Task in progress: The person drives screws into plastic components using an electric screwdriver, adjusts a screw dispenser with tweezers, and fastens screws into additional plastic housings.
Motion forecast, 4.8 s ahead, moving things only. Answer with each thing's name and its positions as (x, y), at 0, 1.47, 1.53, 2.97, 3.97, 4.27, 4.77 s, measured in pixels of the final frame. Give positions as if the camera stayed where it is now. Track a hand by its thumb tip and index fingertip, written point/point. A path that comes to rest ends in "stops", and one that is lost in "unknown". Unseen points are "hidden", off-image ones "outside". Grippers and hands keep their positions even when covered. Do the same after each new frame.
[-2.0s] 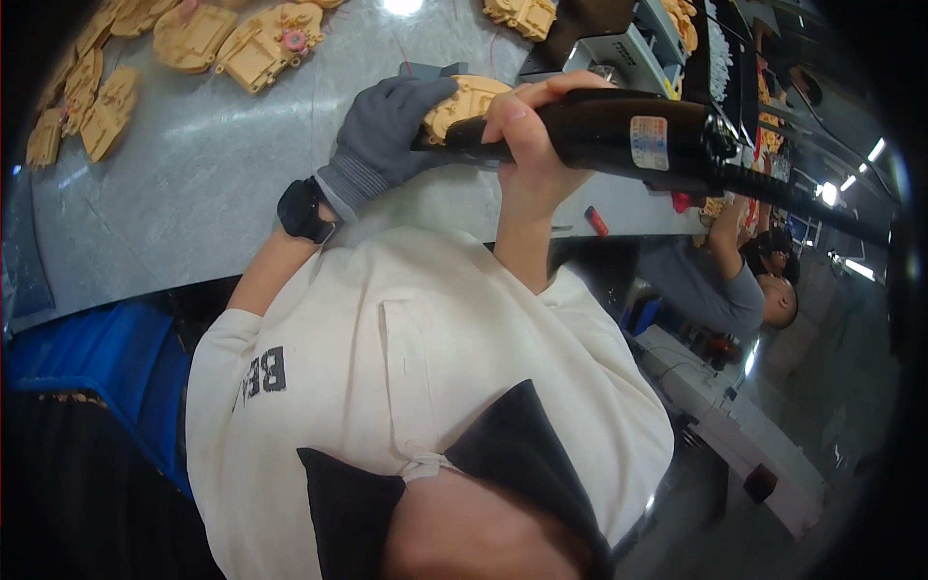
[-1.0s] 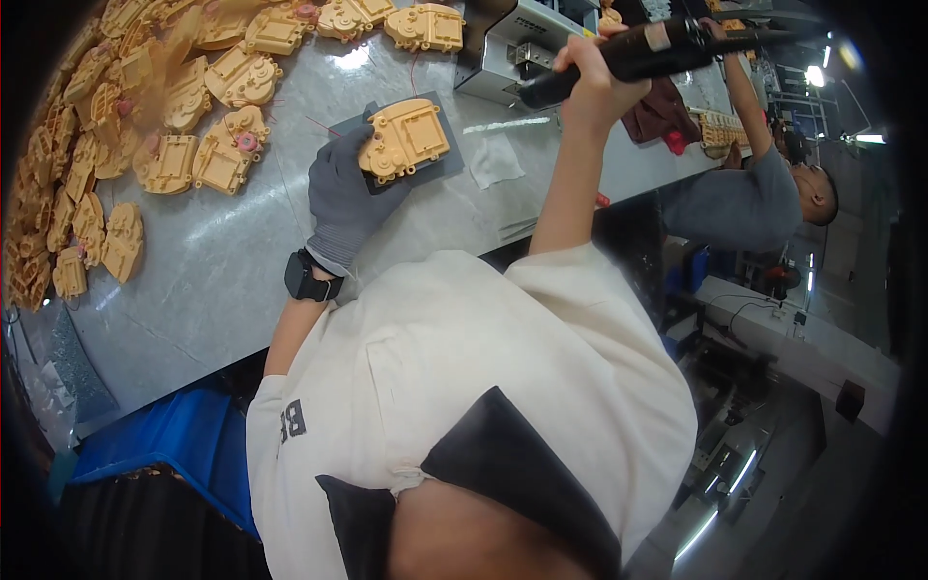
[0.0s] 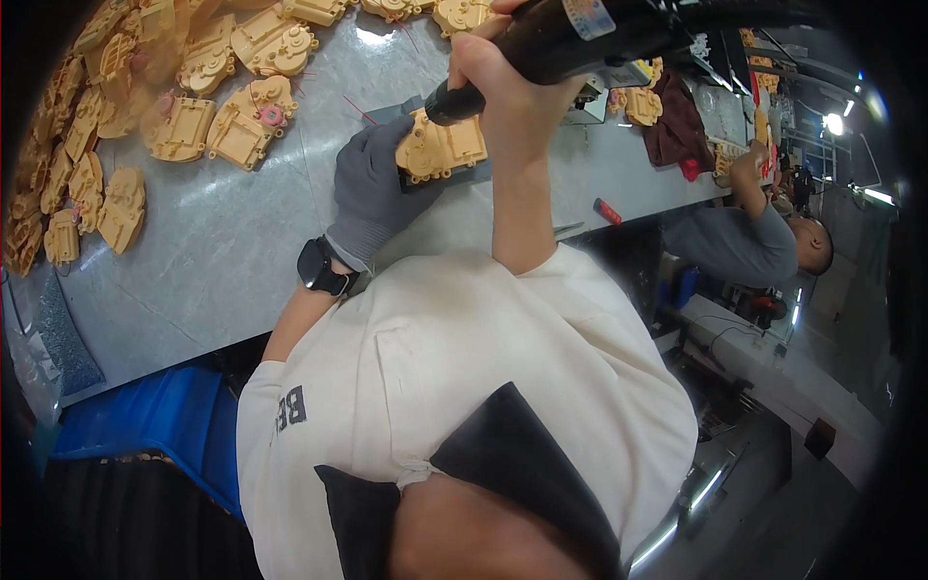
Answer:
black electric screwdriver: (544, 46) (694, 157) (685, 163) (628, 155) (665, 94) (635, 167) (610, 119)
tan plastic housing: (249, 123) (249, 123) (249, 123) (452, 137) (437, 133) (450, 135) (445, 138)
left hand: (435, 175)/(411, 118) (84, 199)/(56, 152) (181, 114)/(119, 70) (443, 138)/(473, 79) (425, 175)/(417, 105) (439, 178)/(429, 106) (437, 183)/(430, 110)
right hand: (455, 41)/(501, 4) (721, 161)/(738, 133) (708, 157)/(726, 128) (606, 126)/(626, 113) (627, 68)/(659, 62) (569, 137)/(620, 109) (542, 101)/(582, 79)

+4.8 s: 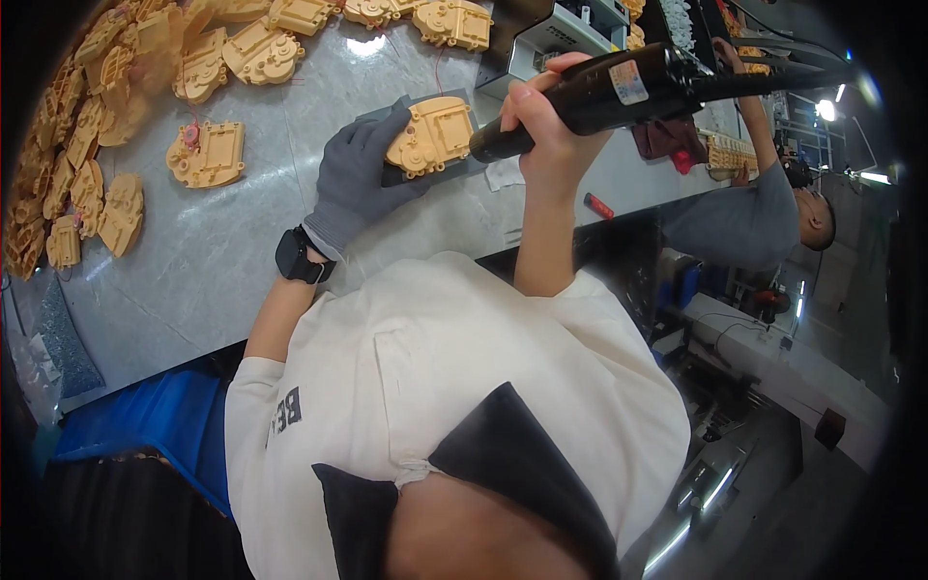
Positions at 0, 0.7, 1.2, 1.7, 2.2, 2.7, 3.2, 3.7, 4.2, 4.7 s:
black electric screwdriver: (583, 101) (662, 105) (671, 90) (637, 128) (545, 136) (528, 121) (678, 77) (605, 129) (536, 42) (512, 37)
right hand: (515, 88)/(552, 65) (622, 75)/(651, 60) (638, 54)/(661, 52) (591, 95)/(622, 73) (461, 127)/(508, 86) (442, 117)/(476, 98) (651, 43)/(678, 39) (547, 97)/(593, 67) (468, 33)/(503, 4) (434, 36)/(464, 22)

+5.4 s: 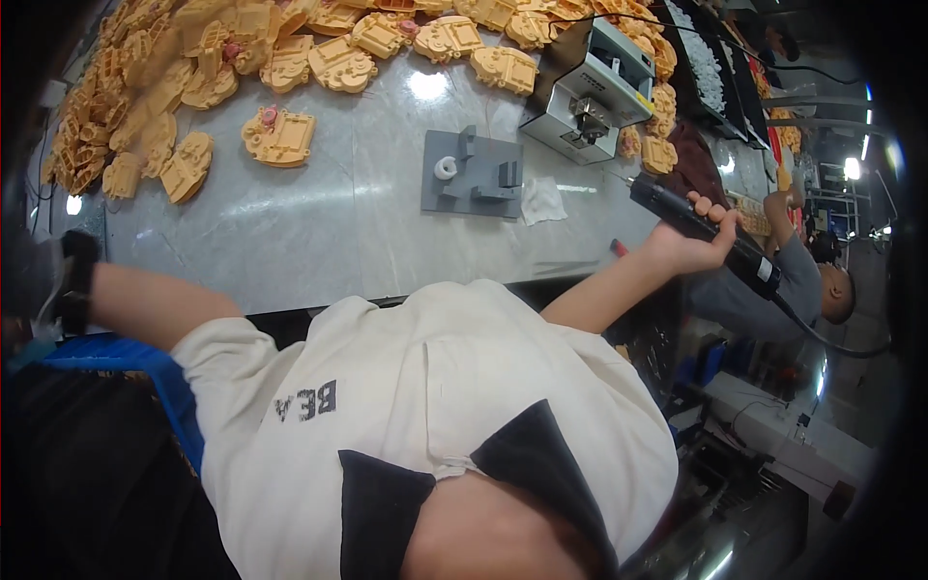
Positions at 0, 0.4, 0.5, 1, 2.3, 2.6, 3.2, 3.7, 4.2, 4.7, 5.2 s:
black electric screwdriver: (702, 232) (664, 235) (670, 241) (605, 187) (603, 189) (604, 190) (636, 194) (677, 109) (666, 117) (619, 171) (608, 163)
tan plastic housing: (278, 136) (278, 136) (312, 120) (414, 146) (498, 155) (493, 164) (503, 164) (486, 181) (486, 179) stops
left hand: (75, 202)/(92, 166) (212, 160)/(206, 111) (285, 154)/(277, 103) (411, 184)/(401, 133) (476, 137)/(468, 128) (471, 138)/(468, 114) (507, 163)/(516, 133) (460, 217)/(455, 161) (465, 216)/(462, 162) (470, 211)/(470, 152) (472, 213)/(472, 152)
right hand: (729, 215)/(734, 213) (688, 225)/(693, 219) (688, 225)/(695, 217) (594, 164)/(614, 160) (580, 164)/(600, 158) (581, 164)/(601, 158) (628, 169)/(649, 163) (647, 82)/(672, 76) (632, 97)/(656, 90) (557, 156)/(590, 132) (546, 149)/(578, 133)

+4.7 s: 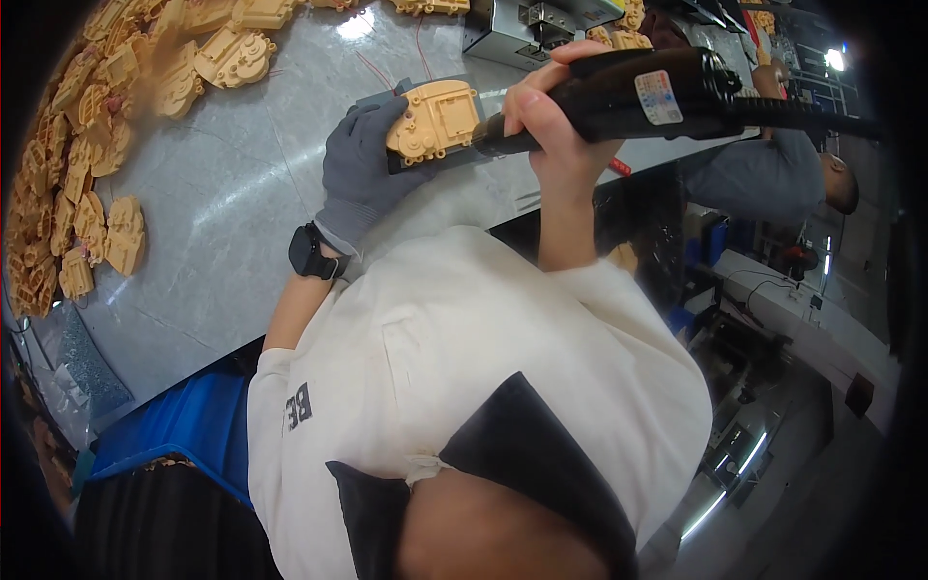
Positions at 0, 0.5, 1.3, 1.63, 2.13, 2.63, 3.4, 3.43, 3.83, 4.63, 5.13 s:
black electric screwdriver: (602, 99) (585, 88) (666, 9) (652, 71) (628, 40) (666, 35) (645, 61) (638, 57) (743, 107) (635, 39) (665, 82)
right hand: (514, 92)/(553, 52) (497, 84)/(535, 54) outside (611, 35)/(642, 28) (585, 17)/(614, 8) outside (636, 26)/(679, 34) (612, 20)/(653, 25) (733, 44)/(777, 89) (603, 4)/(647, 11) (649, 35)/(688, 49)

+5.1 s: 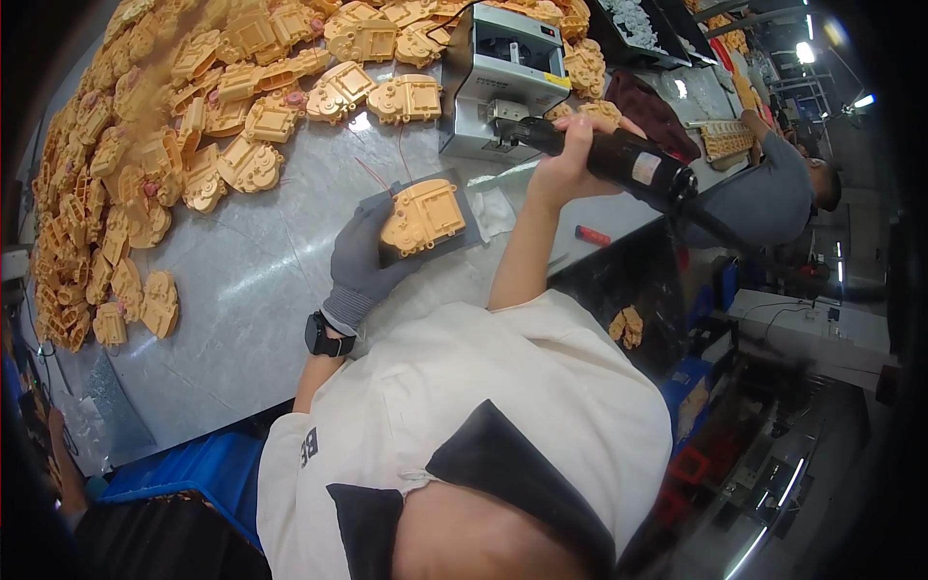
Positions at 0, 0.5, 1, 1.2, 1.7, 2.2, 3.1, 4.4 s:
black electric screwdriver: (606, 157) (670, 169) (642, 148) (654, 171) (615, 136) (582, 122) (616, 110) (711, 204)
silver screw dispenser box: (503, 84) (503, 84) (503, 84) (503, 84) (503, 84) (503, 84) (503, 84) (509, 65)
left hand: (415, 257)/(391, 204) (418, 253)/(393, 197) (417, 253)/(390, 198) (416, 253)/(390, 198) (421, 251)/(395, 196) (415, 256)/(388, 201) (416, 254)/(388, 197) (506, 19)/(471, 13)
right hand: (584, 116)/(625, 117) (661, 128)/(708, 146) (618, 95)/(669, 114) (640, 132)/(691, 138) (581, 92)/(632, 97) (539, 102)/(577, 87) (582, 74)/(623, 68) (699, 163)/(723, 172)

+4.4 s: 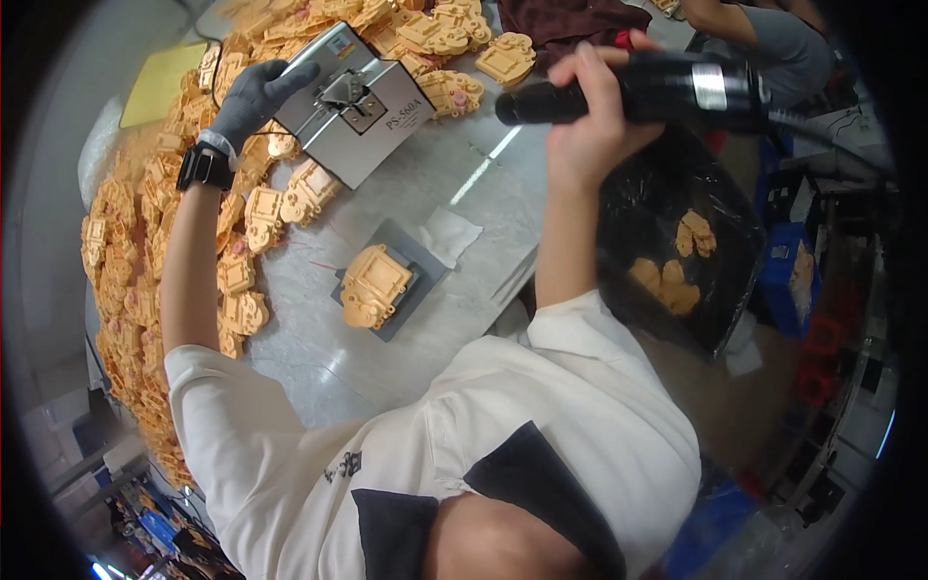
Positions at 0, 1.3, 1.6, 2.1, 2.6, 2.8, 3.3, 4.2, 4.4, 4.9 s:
black electric screwdriver: (638, 93) outside (507, 8) (587, 93) (577, 109) (572, 112) (501, 87) (442, 98) stops
silver screw dispenser box: (352, 104) (351, 95) (363, 101) (367, 126) (365, 137) (367, 135) (356, 126) (365, 118) stops
metal tweezers: (513, 278) (513, 278) (513, 278) (513, 278) (513, 278) (513, 278) (513, 278) (513, 278) (499, 220) (391, 139)
left hand: (313, 72)/(301, 82) (310, 66)/(292, 94) (315, 60)/(295, 88) (323, 71)/(303, 95) (332, 77)/(306, 92) (328, 75)/(308, 85) (319, 66)/(304, 81) (331, 59)/(316, 75) (330, 64)/(310, 78) (336, 58)/(314, 80)
right hand: (577, 53)/(627, 35) outside outside (634, 103)/(659, 52) (636, 113)/(642, 62) (633, 110)/(638, 61) (515, 55)/(525, 31) (526, 265)/(524, 255) (513, 232)/(518, 219) (412, 167)/(425, 162)

